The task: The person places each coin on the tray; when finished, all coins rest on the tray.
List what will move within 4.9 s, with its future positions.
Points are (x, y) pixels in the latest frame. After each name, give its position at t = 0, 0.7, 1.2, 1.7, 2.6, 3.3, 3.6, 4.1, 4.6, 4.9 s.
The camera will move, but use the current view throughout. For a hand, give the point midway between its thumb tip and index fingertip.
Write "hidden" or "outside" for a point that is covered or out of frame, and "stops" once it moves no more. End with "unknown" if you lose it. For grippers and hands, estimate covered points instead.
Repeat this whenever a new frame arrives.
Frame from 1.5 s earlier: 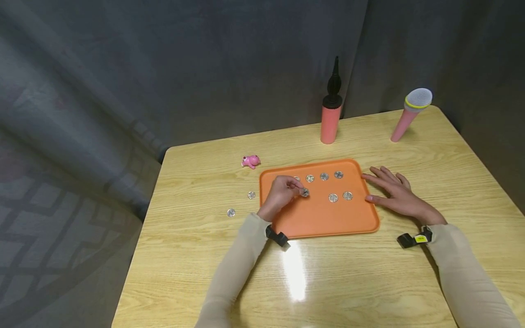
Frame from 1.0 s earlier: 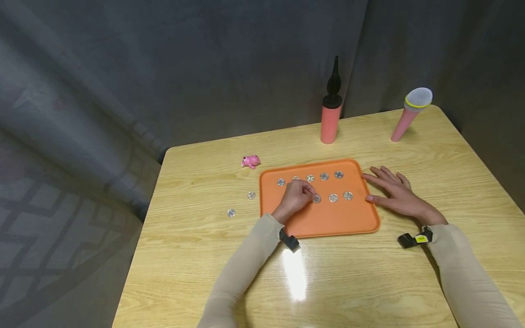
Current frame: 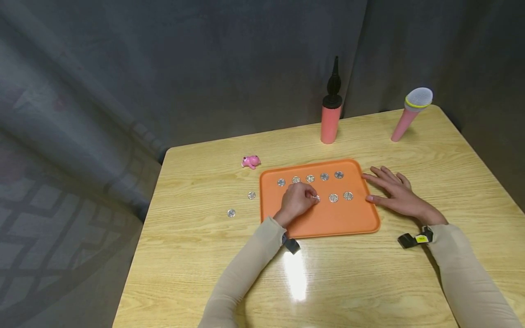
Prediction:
silver coin: (252, 195) (252, 195) (252, 195) (252, 195) (252, 195) (251, 195) (250, 195) (245, 193) (236, 188) (243, 188)
left hand: (322, 199) (303, 185) (269, 181) (250, 188) (254, 196) (253, 196) (251, 195) (246, 193) (235, 188) (244, 187)

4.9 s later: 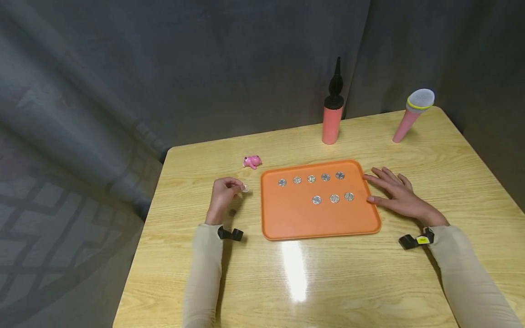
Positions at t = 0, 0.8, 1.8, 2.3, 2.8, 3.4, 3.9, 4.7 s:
silver coin: (244, 188) (278, 191) (302, 200) stops
left hand: (246, 187) (279, 190) (304, 200) (305, 201) (299, 194) (273, 187) (240, 191) (225, 204)

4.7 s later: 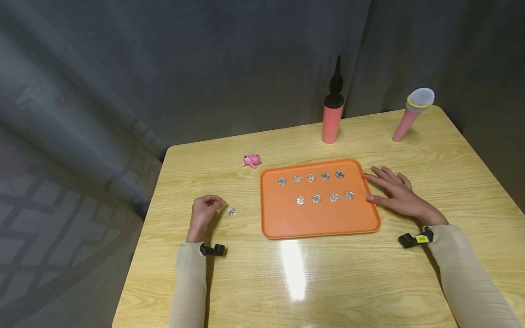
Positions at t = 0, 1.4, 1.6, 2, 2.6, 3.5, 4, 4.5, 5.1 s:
silver coin: (232, 212) (232, 211) (232, 211) (232, 211) (229, 208) (254, 197) (275, 198) (282, 200) hidden
left hand: (225, 203) (233, 214) (234, 213) (232, 212) (228, 207) (255, 197) (277, 197) (282, 199) unknown

